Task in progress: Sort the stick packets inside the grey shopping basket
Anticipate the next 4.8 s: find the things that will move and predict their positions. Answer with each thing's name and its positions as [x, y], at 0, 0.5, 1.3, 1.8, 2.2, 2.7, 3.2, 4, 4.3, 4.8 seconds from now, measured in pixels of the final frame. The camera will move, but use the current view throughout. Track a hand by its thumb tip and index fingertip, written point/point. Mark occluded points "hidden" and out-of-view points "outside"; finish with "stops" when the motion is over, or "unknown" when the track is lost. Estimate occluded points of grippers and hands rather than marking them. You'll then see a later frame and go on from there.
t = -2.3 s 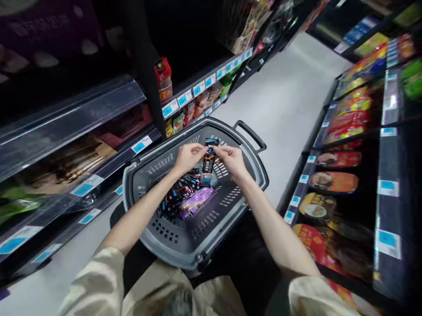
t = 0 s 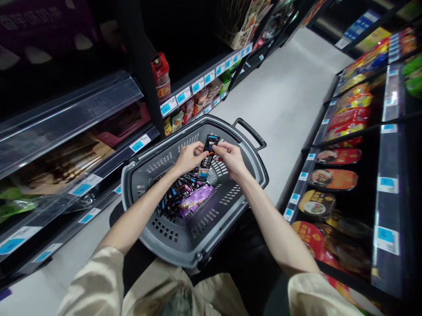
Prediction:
black and blue stick packet: [208, 155] [203, 146] [207, 147] [210, 143] [209, 146] [209, 147] [208, 148] [207, 148] [208, 149] [222, 139]
left hand: [208, 153]/[205, 152] [204, 140]/[198, 139] [209, 148]/[205, 143] [210, 150]/[204, 145] [210, 152]/[204, 146] [209, 148]/[204, 147] [208, 149]/[203, 149] [206, 148]/[202, 148] [204, 151]/[203, 150] [207, 145]/[200, 142]
right hand: [210, 146]/[212, 148] [205, 151]/[204, 155] [204, 153]/[211, 152] [208, 149]/[213, 148] [210, 150]/[213, 146] [209, 151]/[213, 147] [211, 149]/[214, 144] [212, 149]/[217, 145] [205, 159]/[210, 152] [216, 145]/[223, 145]

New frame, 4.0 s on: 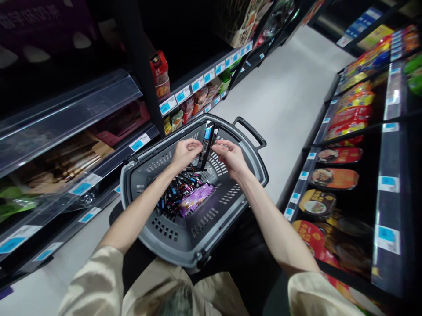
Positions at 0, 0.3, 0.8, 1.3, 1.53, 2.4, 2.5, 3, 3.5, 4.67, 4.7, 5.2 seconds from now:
black and blue stick packet: [207, 147] [208, 149] [221, 137] [218, 142] [218, 142] [226, 137] [225, 138] [221, 138] [219, 140] [221, 140] stops
left hand: [206, 147]/[202, 147] [204, 151]/[203, 150] [206, 144]/[200, 141] [204, 144]/[192, 140] [205, 143]/[192, 139] [199, 137]/[186, 132] [198, 137]/[184, 133] [195, 134]/[179, 132] [193, 135]/[179, 129] [198, 139]/[183, 126] stops
right hand: [211, 148]/[216, 144] [205, 158]/[209, 151] [215, 144]/[223, 144] [204, 151]/[208, 150] [204, 152]/[210, 151] [209, 146]/[214, 144] [208, 147]/[213, 146] [210, 147]/[215, 144] [206, 147]/[214, 142] [207, 146]/[214, 145] [208, 146]/[214, 144] [209, 145]/[217, 145]

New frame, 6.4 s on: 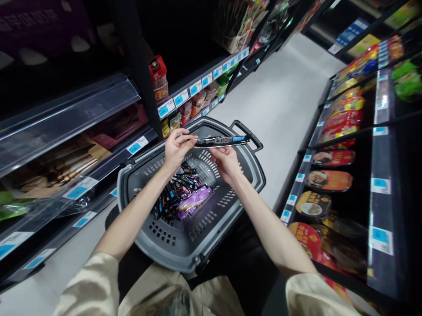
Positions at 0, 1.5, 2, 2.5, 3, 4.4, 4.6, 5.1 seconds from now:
black and blue stick packet: [220, 141] [218, 144] [215, 146] [214, 148] [216, 149] [221, 125] [218, 123] [213, 121]
left hand: [197, 140]/[186, 133] [195, 138]/[187, 133] [195, 138]/[183, 138] [192, 138]/[178, 140] [195, 138]/[194, 142] [204, 147]/[193, 160] [204, 147]/[192, 159] [204, 152]/[197, 158]
right hand: [208, 149]/[213, 145] [206, 150]/[211, 149] [202, 151]/[209, 152] [200, 154]/[206, 142] [199, 154]/[207, 143] [199, 155]/[200, 163] [201, 153]/[197, 153] [201, 151]/[198, 153]

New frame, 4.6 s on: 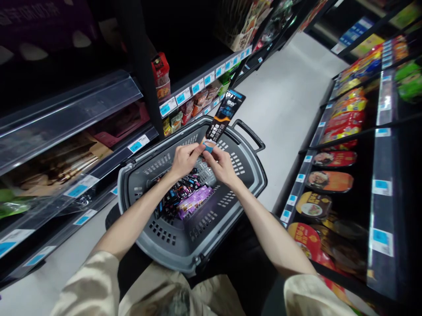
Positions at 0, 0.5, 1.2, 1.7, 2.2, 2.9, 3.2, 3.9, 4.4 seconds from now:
black and blue stick packet: [221, 122] [216, 120] [223, 123] [215, 121] [219, 119] [223, 121] [223, 123] [220, 129] [221, 131]
right hand: [203, 152]/[199, 153] [203, 151]/[199, 152] [200, 154]/[196, 150] [202, 152]/[197, 160] [202, 153]/[203, 167] [204, 150]/[198, 145] [203, 151]/[196, 147] [201, 154]/[205, 143] [202, 154]/[207, 145]

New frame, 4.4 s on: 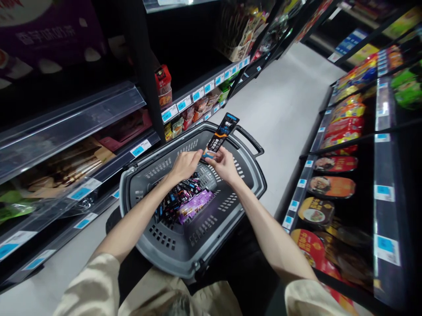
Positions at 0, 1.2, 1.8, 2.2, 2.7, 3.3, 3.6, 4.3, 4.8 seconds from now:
left hand: [201, 151]/[197, 165] [203, 153]/[201, 156] [203, 153]/[200, 158] stops
right hand: [202, 159]/[207, 150] [206, 152]/[209, 148] [204, 155]/[205, 150] [207, 150]/[207, 149] [208, 149]/[209, 152] [207, 151]/[208, 150] [211, 147]/[210, 151] [206, 155]/[207, 149] [211, 146]/[209, 151]

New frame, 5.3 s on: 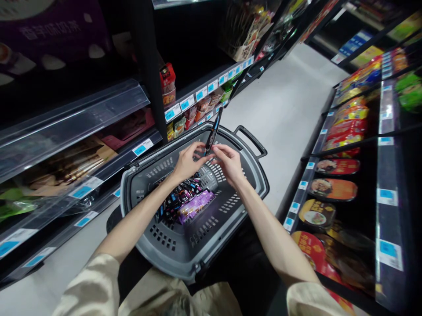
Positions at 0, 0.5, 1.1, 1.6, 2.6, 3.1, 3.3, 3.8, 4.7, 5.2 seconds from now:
black and blue stick packet: [213, 133] [211, 134] [220, 140] [218, 145] [217, 145] [218, 145] [218, 145] [224, 150] [220, 150] [215, 145]
left hand: [209, 157]/[207, 147] [207, 156]/[205, 146] [203, 147]/[196, 137] [201, 144]/[194, 139] [202, 145]/[192, 141] [202, 144]/[192, 141] [201, 144]/[191, 141] [207, 147]/[196, 143] [204, 143]/[190, 140] [200, 140]/[183, 143]
right hand: [212, 149]/[213, 147] [209, 150]/[212, 150] [208, 151]/[211, 154] [207, 149]/[207, 154] [219, 142]/[212, 153] [209, 153]/[208, 155] [207, 152]/[209, 154] [204, 157]/[207, 155] [200, 156]/[206, 157] [206, 149]/[208, 154]

